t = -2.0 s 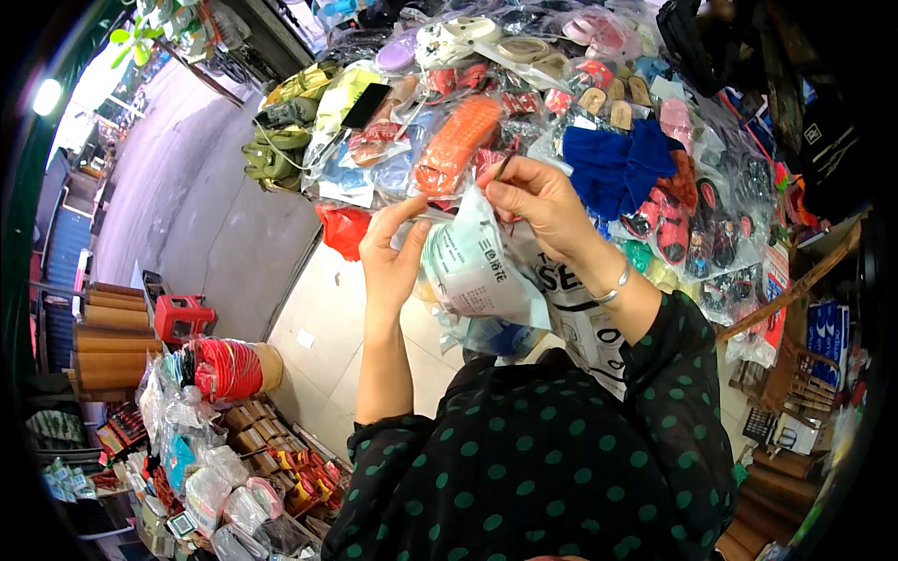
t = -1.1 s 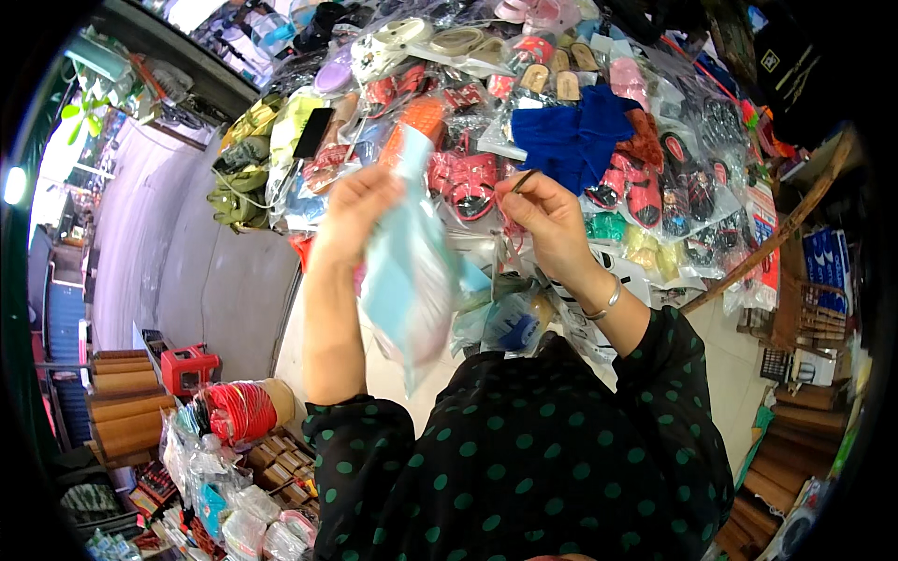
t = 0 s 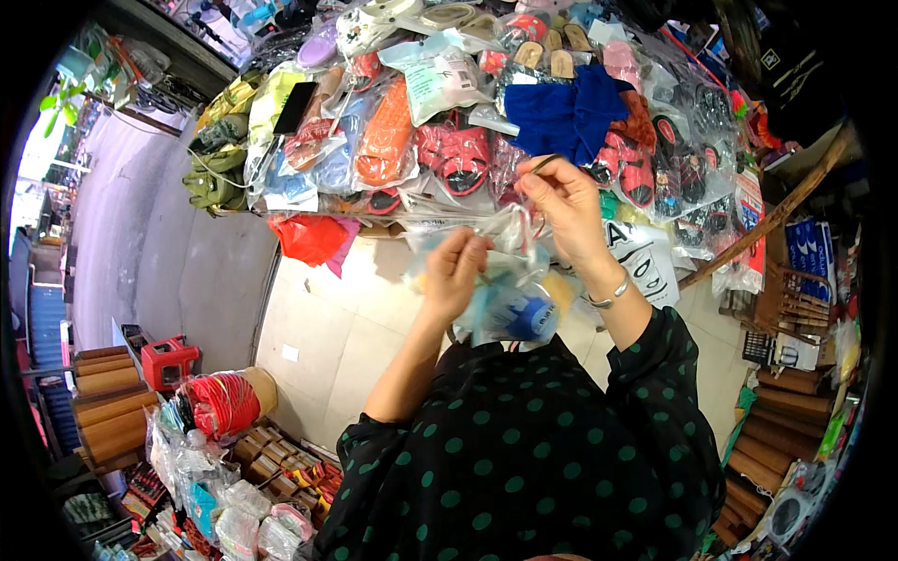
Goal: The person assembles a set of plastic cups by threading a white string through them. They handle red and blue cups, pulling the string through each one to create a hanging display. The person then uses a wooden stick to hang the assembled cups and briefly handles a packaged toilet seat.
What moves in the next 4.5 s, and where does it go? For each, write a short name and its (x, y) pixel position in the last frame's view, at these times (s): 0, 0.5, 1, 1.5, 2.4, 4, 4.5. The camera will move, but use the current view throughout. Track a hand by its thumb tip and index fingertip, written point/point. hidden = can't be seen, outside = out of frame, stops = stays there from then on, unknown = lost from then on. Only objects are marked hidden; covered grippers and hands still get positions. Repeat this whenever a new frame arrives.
clear bags of blue and yellow goods: (508, 297) (342, 175) (377, 64) stops
thin dark metal hook: (542, 163) (611, 200) (632, 190) (576, 154) hidden hidden hidden
red plastic string: (528, 203) (580, 251) (600, 245) (551, 222) (393, 264) (434, 210) (438, 190)
white toilet seat cover package: (638, 266) (534, 268) (588, 275) (571, 282) (506, 286) (482, 285) (473, 286)
stack of white toilet seat cover packages: (449, 224) (511, 238) (697, 266) (437, 237) (329, 324) (332, 256) (548, 215)
left hand: (479, 242)/(487, 249) (305, 22)/(316, 30) (557, 201)/(567, 191) (536, 230)/(527, 238) (391, 270)/(403, 271) (425, 213)/(423, 214) (430, 196)/(435, 203)
right hand: (530, 180)/(527, 175) (593, 216)/(590, 211) (616, 205)/(613, 202) (559, 177)/(557, 175) (638, 137)/(654, 128) (424, 181)/(414, 172) (465, 237)/(473, 225)

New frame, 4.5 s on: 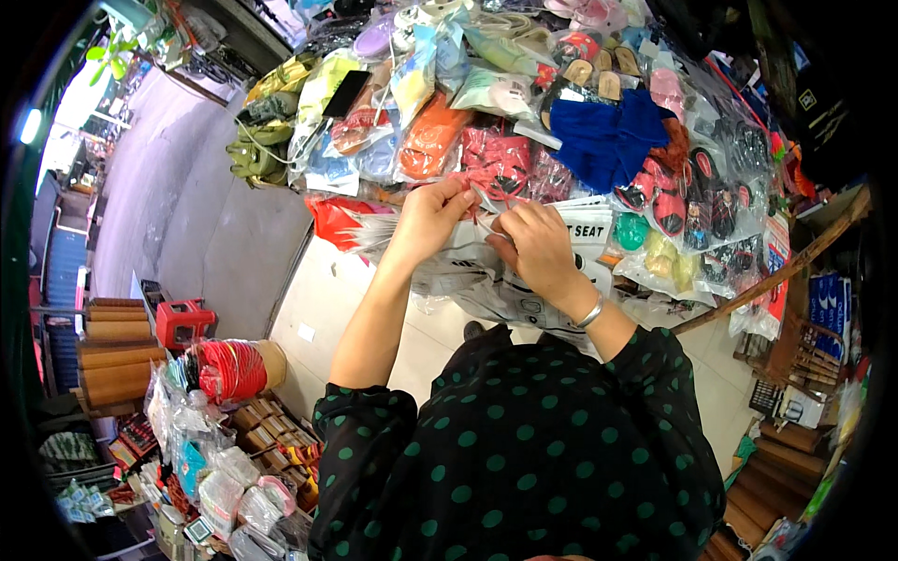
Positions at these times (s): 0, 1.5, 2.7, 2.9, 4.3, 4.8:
red plastic string: (477, 191) (525, 209) (531, 206) (535, 196) (551, 206) (580, 142)
white toilet seat cover package: (498, 288) (539, 290) (535, 290) (536, 285) (543, 287) (564, 262)
stack of white toilet seat cover packages: (578, 229) (577, 268) hidden hidden (624, 260) (683, 221)
left hand: (468, 195)/(472, 202) (518, 221)/(516, 242) (531, 213)/(534, 234) (540, 194)/(538, 215) (551, 179)/(562, 192) (578, 118)/(585, 137)
right hand: (496, 239)/(506, 229) (526, 186)/(549, 185) (551, 165)/(543, 180) (546, 151)/(552, 160) (548, 225)/(556, 223) (592, 170)/(601, 172)

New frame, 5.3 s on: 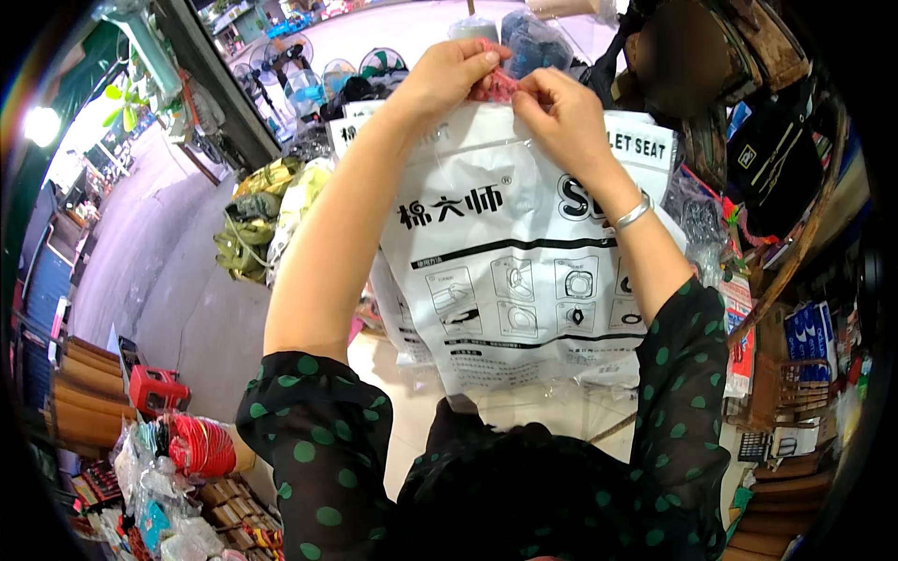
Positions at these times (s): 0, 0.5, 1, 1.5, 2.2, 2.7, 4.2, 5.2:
red plastic string: (497, 81) (502, 104) (517, 109) (525, 99) (527, 136) (515, 128) hidden hidden
white toilet seat cover package: (519, 252) (491, 206) (489, 202) (499, 194) (499, 194) (499, 194) (496, 202) (505, 274)
stack of white toilet seat cover packages: (634, 151) (413, 219) (417, 215) (428, 214) stops
left hand: (498, 60)/(511, 61) (494, 90)/(504, 95) (509, 111)/(515, 112) (498, 99)/(503, 101) (491, 89)/(491, 89) (459, 59)/(463, 63) (484, 132)/(499, 127) (497, 145)/(498, 146)
right hand: (523, 99)/(527, 98) (517, 114)/(517, 119) (535, 111)/(529, 118) (579, 97)/(574, 110) (583, 131)/(571, 138) (544, 153)/(537, 151) (508, 151)/(523, 122) (510, 233)/(504, 224)

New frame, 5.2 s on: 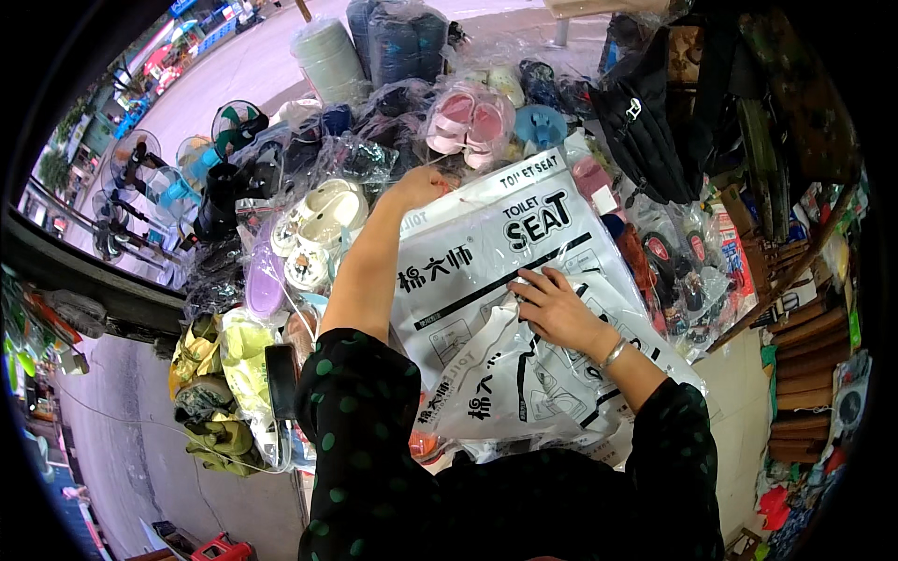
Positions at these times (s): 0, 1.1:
white toilet seat cover package: (554, 372) (684, 355)
left hand: (447, 192)/(446, 190) (300, 237)/(305, 227)
right hand: (536, 321)/(526, 315) (771, 314)/(778, 299)

